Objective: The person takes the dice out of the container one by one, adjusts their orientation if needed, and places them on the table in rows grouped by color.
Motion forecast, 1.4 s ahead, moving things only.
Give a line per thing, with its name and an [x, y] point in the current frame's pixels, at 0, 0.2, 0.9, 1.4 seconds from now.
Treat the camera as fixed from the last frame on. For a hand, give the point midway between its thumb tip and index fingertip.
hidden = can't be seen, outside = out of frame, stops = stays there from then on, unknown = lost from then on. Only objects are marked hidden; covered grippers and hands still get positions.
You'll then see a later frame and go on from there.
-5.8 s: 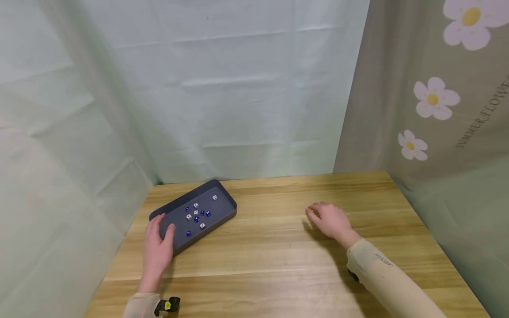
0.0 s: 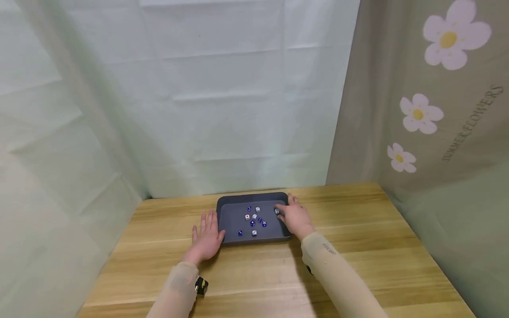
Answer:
white die: [277, 211] [277, 211] [279, 213] [290, 205]
right hand: [268, 212] [268, 213] [270, 215] [281, 207]

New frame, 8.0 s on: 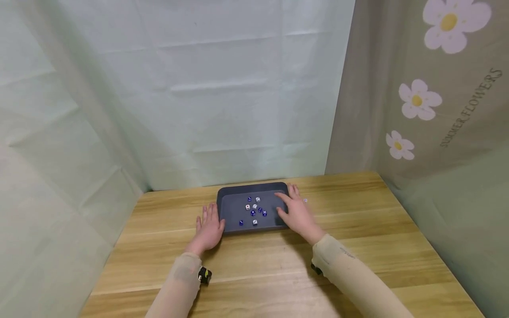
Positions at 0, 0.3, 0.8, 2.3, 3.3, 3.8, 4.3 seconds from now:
white die: [254, 223] [254, 223] [254, 223] [255, 221] [254, 215] [279, 200] [310, 197]
right hand: [268, 202] [257, 210] [246, 219] [246, 224] [245, 219] [270, 203] [302, 199]

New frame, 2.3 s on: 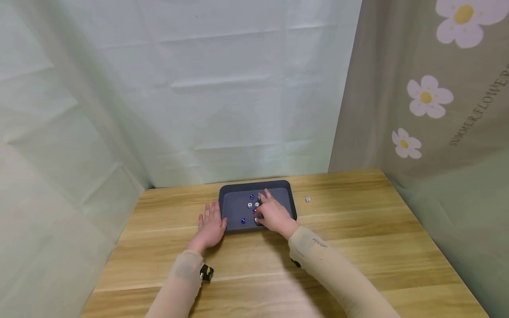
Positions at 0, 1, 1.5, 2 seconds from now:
white die: [257, 220] [257, 214] [282, 198] [313, 196]
right hand: [248, 222] [247, 218] [273, 201] [305, 198]

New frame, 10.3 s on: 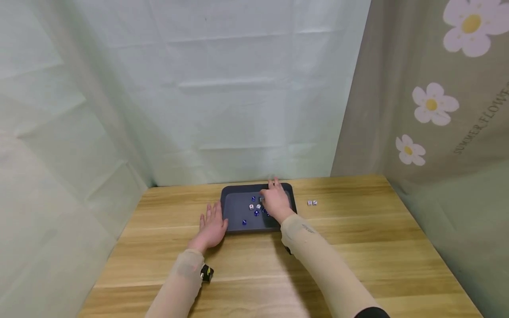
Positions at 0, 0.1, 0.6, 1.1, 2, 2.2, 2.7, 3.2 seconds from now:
white die: [262, 200] [262, 199] [261, 200] [262, 199] [263, 199] [264, 199] [272, 200] [293, 199]
right hand: [253, 198] [253, 198] [253, 199] [253, 201] [254, 201] [255, 200] [263, 200] [285, 200]

